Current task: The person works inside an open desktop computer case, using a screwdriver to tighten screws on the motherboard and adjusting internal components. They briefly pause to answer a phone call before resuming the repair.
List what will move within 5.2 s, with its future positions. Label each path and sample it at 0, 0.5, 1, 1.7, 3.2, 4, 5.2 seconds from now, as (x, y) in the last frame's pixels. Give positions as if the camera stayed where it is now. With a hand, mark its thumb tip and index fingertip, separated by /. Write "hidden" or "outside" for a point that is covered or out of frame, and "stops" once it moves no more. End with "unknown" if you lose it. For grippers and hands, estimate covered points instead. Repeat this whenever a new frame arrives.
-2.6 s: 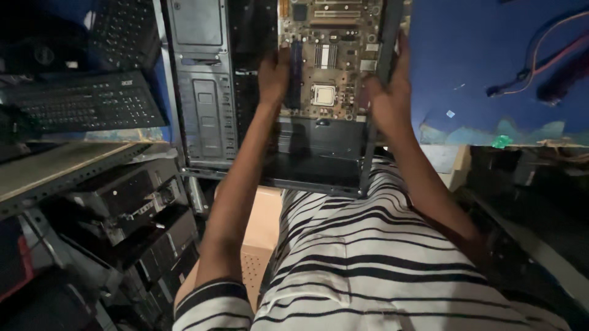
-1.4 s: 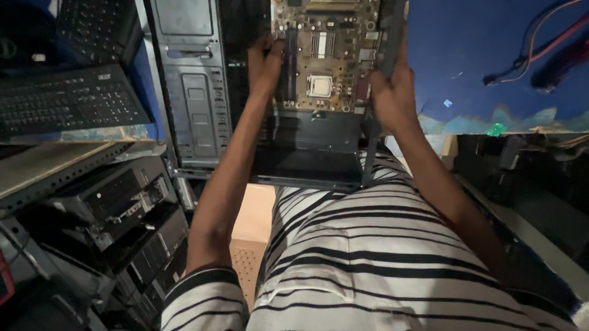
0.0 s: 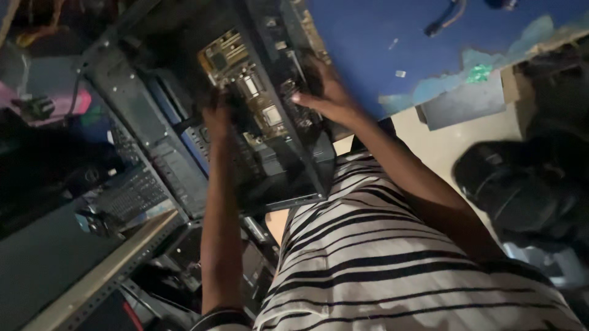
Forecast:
brown motherboard: (245, 90) (235, 90) (239, 91) (229, 84) (273, 73) stops
left hand: (224, 95)/(226, 97) (216, 83)/(221, 87) (216, 92)/(222, 99) (227, 99)/(230, 103) (247, 122)/(236, 111) (275, 166)/(260, 153) (273, 167)/(260, 154)
right hand: (292, 101)/(310, 56) (295, 107)/(303, 49) (314, 72)/(315, 41) (301, 124)/(318, 82) (389, 21)/(382, 9) outside outside

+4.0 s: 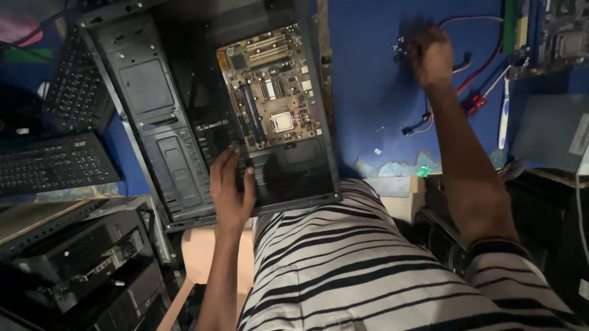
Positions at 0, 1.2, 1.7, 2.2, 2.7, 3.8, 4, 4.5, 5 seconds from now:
small silver screw: hidden hidden hidden hidden (385, 126) (342, 161) hidden hidden hidden
left hand: (248, 169)/(238, 151) (245, 170)/(236, 153) (246, 170)/(236, 153) (244, 171)/(235, 154) (356, 152)/(353, 135) (341, 167)/(338, 159) (337, 165)/(333, 157) (337, 167)/(328, 162) (337, 162)/(329, 157)
right hand: (417, 50)/(414, 46) (413, 39)/(413, 37) (418, 37)/(414, 35) (431, 34)/(429, 30) (386, 130)/(377, 124) (344, 164)/(341, 159) (359, 139)/(359, 136) (411, 51)/(411, 47) (407, 59)/(408, 51)

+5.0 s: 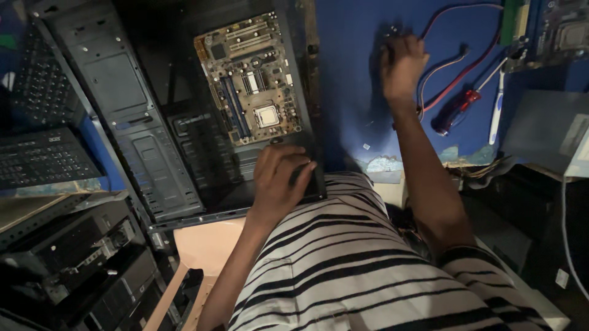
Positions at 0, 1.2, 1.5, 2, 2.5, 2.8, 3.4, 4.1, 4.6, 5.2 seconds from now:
red and blue screwdriver: (469, 97) (469, 97) (469, 97) (469, 97) (469, 97) (469, 97) (466, 84) (411, 136) (309, 222) (311, 214)
left hand: (314, 165)/(305, 160) (342, 168)/(334, 159) (329, 167)/(324, 164) (315, 166)/(310, 160) (331, 173)/(335, 164) (321, 183)/(328, 180) (293, 198)/(295, 192) (260, 172)/(258, 163) (228, 183)/(230, 179) (234, 178)/(231, 173)
right hand: (386, 50)/(388, 42) (353, 150)/(351, 147) (403, 46)/(402, 44) (399, 41)/(402, 40) (338, 161)/(340, 156) (335, 173)/(340, 169) (443, 89)/(471, 89) (425, 163)/(441, 143) (348, 224)/(366, 205) (353, 211)/(368, 190)

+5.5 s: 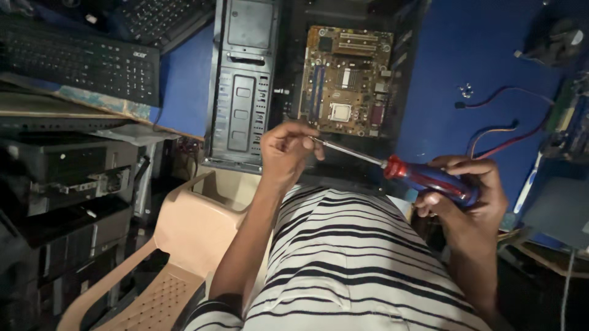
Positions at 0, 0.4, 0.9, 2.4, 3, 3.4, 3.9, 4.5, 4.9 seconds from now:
brown motherboard: (347, 80) (347, 80) (352, 83) (353, 88) (353, 87) (354, 88) (337, 81) (326, 72) (322, 84)
red and blue screwdriver: (405, 171) (401, 162) (424, 146) (373, 134) (371, 132) (371, 136) (462, 146) (472, 87) (406, 7)
small silver screw: (312, 138) (310, 135) (347, 132) hidden hidden hidden (388, 119) hidden hidden
left hand: (313, 141)/(313, 133) (314, 140)/(317, 131) (317, 78)/(317, 82) (321, 81)/(319, 97) (323, 80)/(316, 95) (325, 84)/(327, 88) (297, 82)/(296, 88) (289, 75)/(285, 84) (300, 89)/(298, 77)
right hand: (429, 191)/(452, 169) (435, 181)/(451, 163) (451, 156)/(469, 145) (381, 140)/(397, 124) (380, 138)/(396, 122) (381, 144)/(398, 130) (491, 161)/(500, 155) (487, 111)/(490, 98) (425, 18)/(430, 1)

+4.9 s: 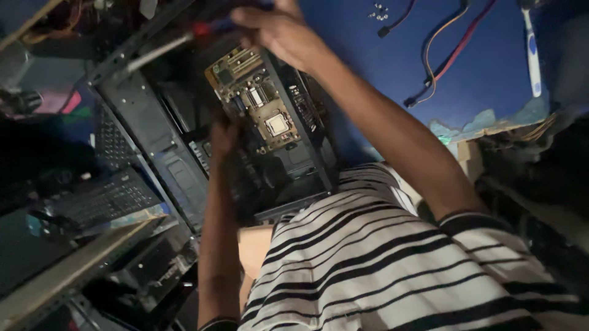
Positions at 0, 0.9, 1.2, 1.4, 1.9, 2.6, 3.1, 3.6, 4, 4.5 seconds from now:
brown motherboard: (255, 99) (246, 104) (249, 105) (253, 103) (271, 90) (288, 84) (288, 80) (286, 81) (287, 80) (281, 78)
red and blue screwdriver: (204, 31) (190, 47) (190, 50) (193, 49) (224, 100) (262, 162) (241, 183) (245, 178) (242, 181) (223, 191)
left hand: (239, 116)/(233, 107) (240, 119)/(222, 100) (244, 121)/(233, 113) (244, 121)/(235, 117) (247, 115)/(236, 108) (261, 109)/(254, 103) (256, 102)/(253, 97) (255, 104)/(249, 95) (262, 101)/(248, 92) (257, 104)/(243, 92)
right hand: (241, 16)/outside (213, 30)/(212, 6) (214, 32)/(213, 7) (220, 29)/(220, 9) (269, 32)/(271, 36) (276, 169)/(264, 150) (254, 189)/(240, 179) (257, 185)/(244, 174) (254, 187)/(240, 176) (232, 199)/(218, 181)

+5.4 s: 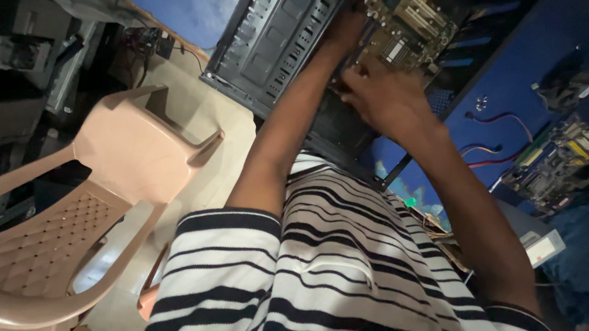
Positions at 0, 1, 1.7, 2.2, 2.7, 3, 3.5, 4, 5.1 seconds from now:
left hand: (358, 12)/outside (355, 23)/outside (359, 20)/outside (361, 32)/(357, 3) (355, 34)/(355, 1) (354, 34)/outside (357, 18)/outside (355, 20)/(358, 3) (354, 29)/(360, 5)
right hand: (347, 99)/(348, 78) (349, 105)/(341, 80) (345, 97)/(348, 78) (344, 101)/(350, 81) (348, 102)/(348, 76) (350, 107)/(353, 74) (341, 106)/(351, 75) (338, 103)/(348, 83) (347, 107)/(358, 70)

